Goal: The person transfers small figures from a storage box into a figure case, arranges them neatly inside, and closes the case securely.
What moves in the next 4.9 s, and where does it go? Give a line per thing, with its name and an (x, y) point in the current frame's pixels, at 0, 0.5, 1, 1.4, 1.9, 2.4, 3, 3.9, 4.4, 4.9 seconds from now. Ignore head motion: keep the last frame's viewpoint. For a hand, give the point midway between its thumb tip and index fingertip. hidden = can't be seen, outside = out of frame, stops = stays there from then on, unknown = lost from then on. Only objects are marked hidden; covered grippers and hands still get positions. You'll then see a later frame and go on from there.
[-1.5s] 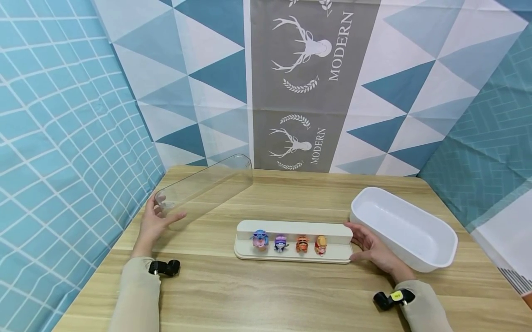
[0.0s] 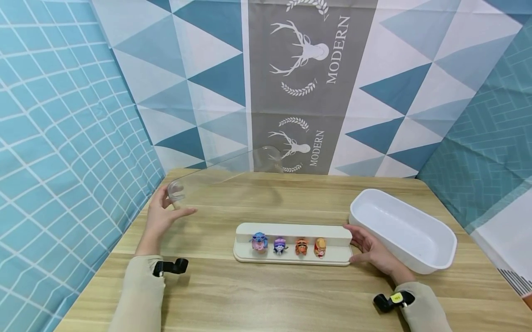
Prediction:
clear plastic display case cover: (226, 183) (248, 191) (261, 193) (276, 200) (287, 211) (293, 219) (298, 224) (299, 229) (298, 232) (296, 235)
left hand: (179, 195) (196, 197) (204, 199) (215, 203) (227, 208) (234, 214) (241, 218) (244, 223) (243, 227) (242, 230)

